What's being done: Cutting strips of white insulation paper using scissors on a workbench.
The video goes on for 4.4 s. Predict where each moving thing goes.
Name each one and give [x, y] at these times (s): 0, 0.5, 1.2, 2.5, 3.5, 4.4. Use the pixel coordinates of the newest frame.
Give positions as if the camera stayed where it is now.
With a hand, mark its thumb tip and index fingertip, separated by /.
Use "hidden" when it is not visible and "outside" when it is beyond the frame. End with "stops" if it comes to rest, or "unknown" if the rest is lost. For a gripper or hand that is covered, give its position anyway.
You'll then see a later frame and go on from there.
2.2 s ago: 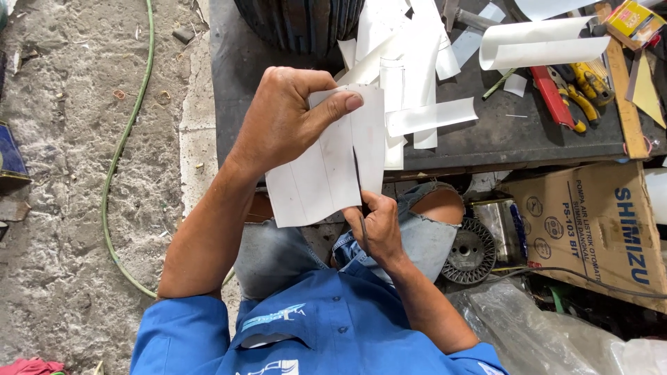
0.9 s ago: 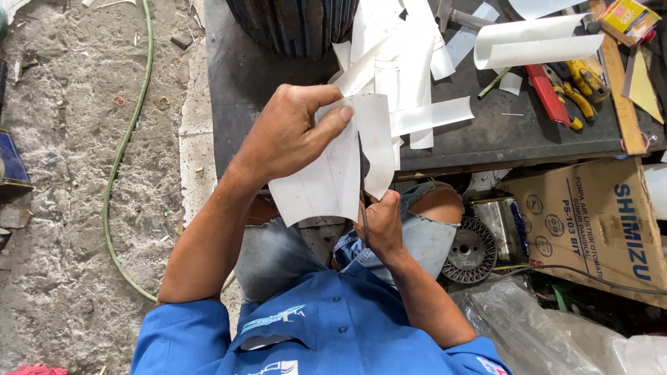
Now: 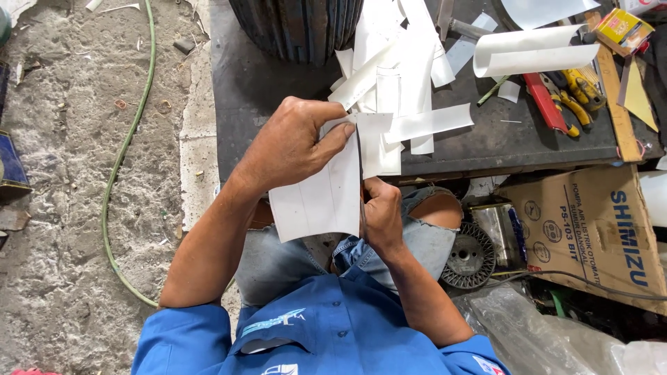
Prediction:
large metal scissors: [361, 170] [364, 160] [383, 143] [356, 191] [347, 187] [346, 186]
white insulation paper sheet: [318, 184] [323, 183] [318, 167] [287, 95] [324, 100] [329, 101]
left hand: [345, 120]/[342, 137] [350, 121]/[349, 136] [343, 107]/[342, 116] [302, 135]/[301, 135] [322, 133]/[315, 145] [324, 135]/[317, 146]
right hand: [342, 186]/[359, 207] [346, 176]/[359, 197] [364, 154]/[358, 186] [337, 213]/[344, 214] [330, 203]/[339, 218] [327, 201]/[335, 217]

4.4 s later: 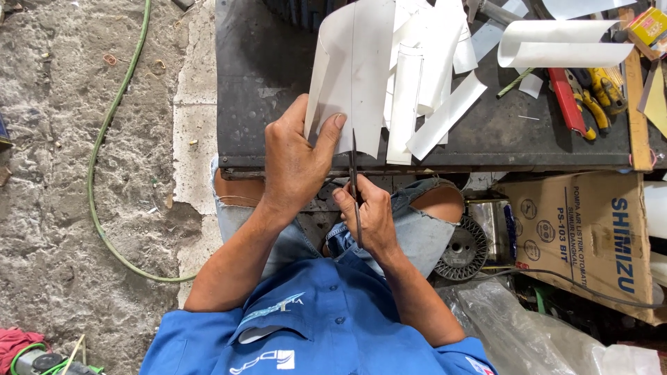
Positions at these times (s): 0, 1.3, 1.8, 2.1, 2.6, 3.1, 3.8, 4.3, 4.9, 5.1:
large metal scissors: [354, 172] [359, 169] [364, 168] [368, 167] [365, 168] [366, 173] [375, 176] [375, 174] [372, 168] [369, 164]
white insulation paper sheet: [349, 78] [359, 90] [363, 93] [369, 98] [339, 107] [348, 117] [356, 139] [359, 144] [359, 129] [353, 129]
left hand: [339, 116]/[331, 127] [351, 122]/[341, 132] [358, 127]/[347, 137] [359, 131]/[352, 137] [340, 120]/[338, 117] [340, 109]/[322, 131] [354, 121]/[335, 146] [356, 125]/[341, 148] [363, 121]/[352, 132] [351, 109]/[340, 125]
right hand: [333, 187]/[340, 204] [343, 181]/[349, 204] [346, 178]/[350, 200] [348, 176]/[350, 198] [350, 181]/[364, 202] [347, 192]/[355, 213] [350, 185]/[361, 208] [356, 183]/[368, 205] stops

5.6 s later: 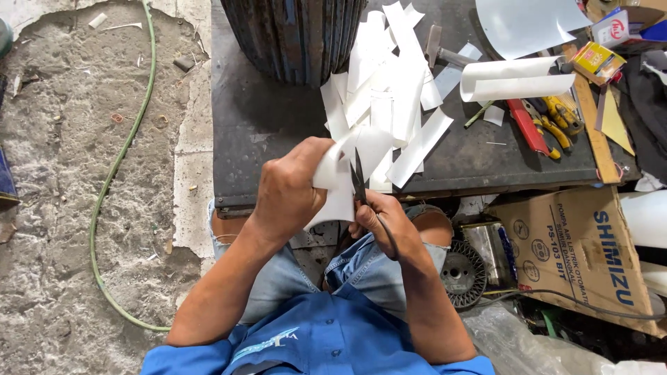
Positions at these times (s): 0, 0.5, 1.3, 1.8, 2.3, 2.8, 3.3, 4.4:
white insulation paper sheet: [339, 175] [324, 174] [342, 172] [345, 170] [336, 173] [328, 174] [333, 181] [336, 188]
left hand: [336, 159]/[337, 153] [320, 140]/[311, 150] [335, 140]/[331, 150] [336, 142]/[333, 154] [332, 141]/[333, 147] [327, 142]/[325, 154] [324, 150]/[321, 162] [334, 157]/[329, 171]
right hand: [355, 207]/[347, 219] [353, 222]/[355, 220] [366, 210]/[357, 228] [351, 212]/[351, 232] [353, 213]/[347, 229] [343, 220]/[341, 228] [338, 203]/[327, 206] [341, 205]/[342, 210]

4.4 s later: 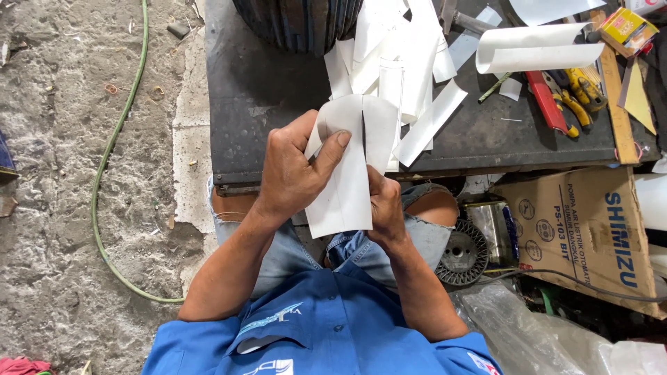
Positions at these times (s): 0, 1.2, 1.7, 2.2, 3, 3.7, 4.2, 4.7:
large metal scissors: [366, 156] [379, 105] [395, 128] [390, 152] [340, 176] [347, 177] stops
white insulation paper sheet: [342, 165] [341, 136] [344, 114] [315, 89] [304, 77] [333, 85] stops
white paper strip: hidden [363, 63] [412, 69] stops
left hand: [340, 130]/[334, 146] [338, 101]/[332, 115] [324, 120]/[297, 101] [319, 154]/[319, 104] [311, 143]/[306, 84] [322, 156]/[333, 100] stops
right hand: [346, 183]/[347, 188] [365, 127]/[358, 148] [361, 153]/[372, 157] [361, 171]/[359, 176] [326, 214]/[337, 219] [330, 202]/[335, 212] stops

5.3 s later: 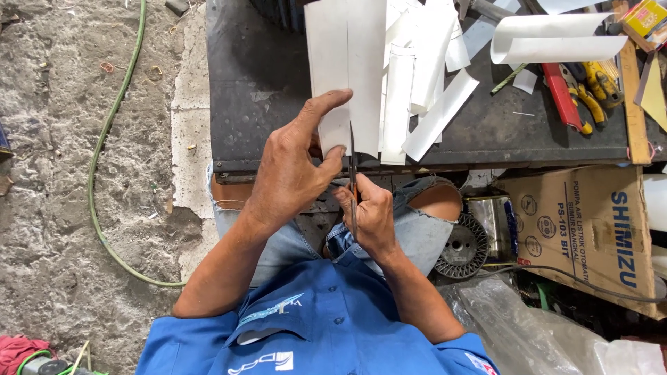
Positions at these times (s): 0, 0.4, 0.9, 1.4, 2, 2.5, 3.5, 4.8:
white insulation paper sheet: [347, 75] [327, 94] [338, 100] [343, 111] [347, 127] [344, 134] [340, 140] [343, 150]
left hand: [331, 153]/[348, 94] [324, 110]/[275, 71] [329, 116]/[325, 125] [333, 123]/[329, 136] [340, 131]/[333, 147] [342, 136]/[339, 146] [331, 115]/[333, 122] [342, 131]/[334, 146]
right hand: [335, 192]/[352, 206] [332, 197]/[351, 213] [333, 194]/[344, 209] [336, 188]/[345, 206] [336, 183]/[346, 205] [336, 181]/[345, 203] [340, 191]/[341, 214] [335, 184]/[345, 194]

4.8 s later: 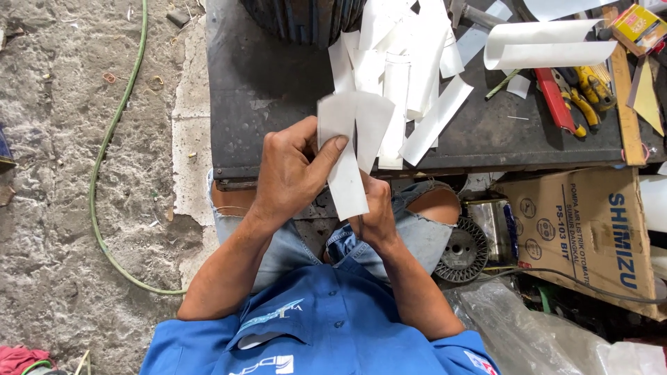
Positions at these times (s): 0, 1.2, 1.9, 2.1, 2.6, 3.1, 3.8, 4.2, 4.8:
large metal scissors: [360, 169] [364, 159] [362, 135] [358, 124] [379, 85] [429, 35] [462, 103] [381, 161] [349, 175]
white insulation paper sheet: [341, 156] [347, 170] [345, 159] [342, 146] [322, 115] [313, 138] [380, 126] [317, 80] [326, 75]
white paper strip: hidden hidden [376, 114] [371, 99] [397, 80] [348, 73] stops
left hand: [339, 137]/[332, 152] [342, 131]/[331, 156] [339, 116]/[332, 139] [337, 107]/[329, 130] [304, 88]/[298, 87] [301, 113]/[291, 119] [350, 165]/[347, 156] [324, 139]/[319, 130] [333, 139]/[325, 130]
right hand: [334, 190]/[344, 199] [344, 176]/[352, 191] [334, 147]/[340, 164] [338, 145]/[345, 164] [392, 83]/[364, 134] [452, 26]/[397, 79] [395, 117]/[401, 120] [356, 174]/[350, 186] [328, 197]/[335, 210]

